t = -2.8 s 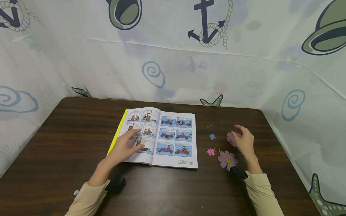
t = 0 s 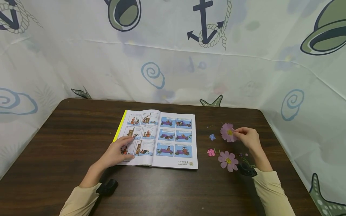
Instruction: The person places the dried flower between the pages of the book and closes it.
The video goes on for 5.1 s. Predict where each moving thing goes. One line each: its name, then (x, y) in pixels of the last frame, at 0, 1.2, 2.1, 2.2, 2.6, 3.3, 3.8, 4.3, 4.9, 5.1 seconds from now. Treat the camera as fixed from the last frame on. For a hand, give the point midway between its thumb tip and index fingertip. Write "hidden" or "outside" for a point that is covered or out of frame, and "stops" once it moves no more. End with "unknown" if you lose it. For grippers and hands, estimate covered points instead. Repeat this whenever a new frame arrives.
large mauve dried flower: (229, 133) (197, 123) (176, 132) (175, 133) stops
left hand: (130, 147) (130, 147) (130, 147) (130, 147) (130, 148) (130, 148) (130, 148) (130, 148) (137, 144) (146, 144)
right hand: (230, 133) (198, 123) (176, 131) (176, 132) (175, 133) (178, 130) (178, 131) (181, 130) (191, 129) (194, 130)

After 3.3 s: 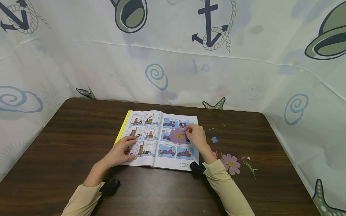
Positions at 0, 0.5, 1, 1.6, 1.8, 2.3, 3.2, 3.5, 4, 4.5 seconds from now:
left hand: (132, 149) (132, 148) (133, 148) (140, 144) (148, 144) (166, 148) (192, 162) (196, 165) stops
right hand: (181, 131) (180, 133) (183, 132) (194, 130) (197, 132) (205, 137) (221, 147) (226, 150) (229, 157) (229, 159)

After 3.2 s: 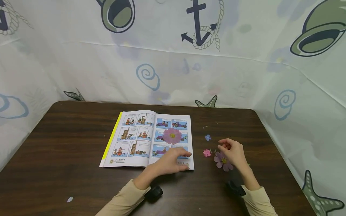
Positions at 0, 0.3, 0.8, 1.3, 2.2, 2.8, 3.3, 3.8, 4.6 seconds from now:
large pink dried cosmos flower: (223, 160) (223, 160) (223, 160) (223, 160) (222, 159) (221, 154) (219, 150) (213, 145) (197, 138)
left hand: (186, 161) (190, 164) (191, 166) (190, 165) (187, 159) (172, 149) (154, 147) (134, 146) (112, 149)
right hand: (214, 145) (219, 148) (222, 154) (222, 156) (223, 157) (223, 154) (221, 149) (215, 144) (198, 138)

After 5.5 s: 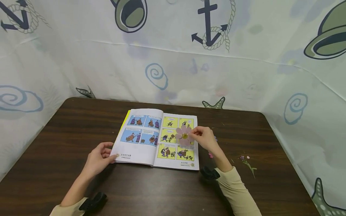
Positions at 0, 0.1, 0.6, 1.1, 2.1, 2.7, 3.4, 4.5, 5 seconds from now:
left hand: (111, 150) (111, 150) (113, 152) (113, 153) (113, 154) (114, 154) (122, 147) (172, 149) (185, 155)
right hand: (186, 135) (184, 134) (181, 135) (180, 135) (182, 135) (187, 133) (199, 132) (214, 135) (212, 135)

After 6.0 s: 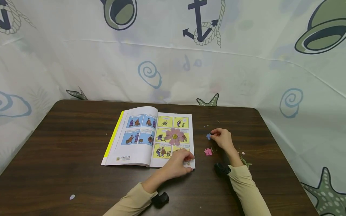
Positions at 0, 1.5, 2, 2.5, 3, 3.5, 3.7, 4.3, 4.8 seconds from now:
small blue dried flower: (209, 136) (209, 137) (208, 135) (205, 133) (199, 131) (190, 130) (187, 130) (178, 133) (174, 137)
left hand: (189, 164) (180, 154) (166, 149) (147, 146) (130, 148) (117, 150) (113, 151) (106, 154) (107, 154)
right hand: (207, 134) (207, 136) (206, 134) (204, 132) (197, 130) (188, 129) (185, 129) (176, 131) (172, 135)

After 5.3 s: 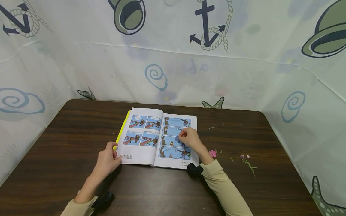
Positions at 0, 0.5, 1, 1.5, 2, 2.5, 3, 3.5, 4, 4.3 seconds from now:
left hand: (114, 152) (115, 155) (115, 155) (125, 147) (146, 144) (166, 145) (182, 151) (193, 161) (194, 166) (194, 165)
right hand: (175, 137) (175, 137) (177, 135) (188, 131) (200, 135) (207, 140) (210, 147) (210, 149) stops

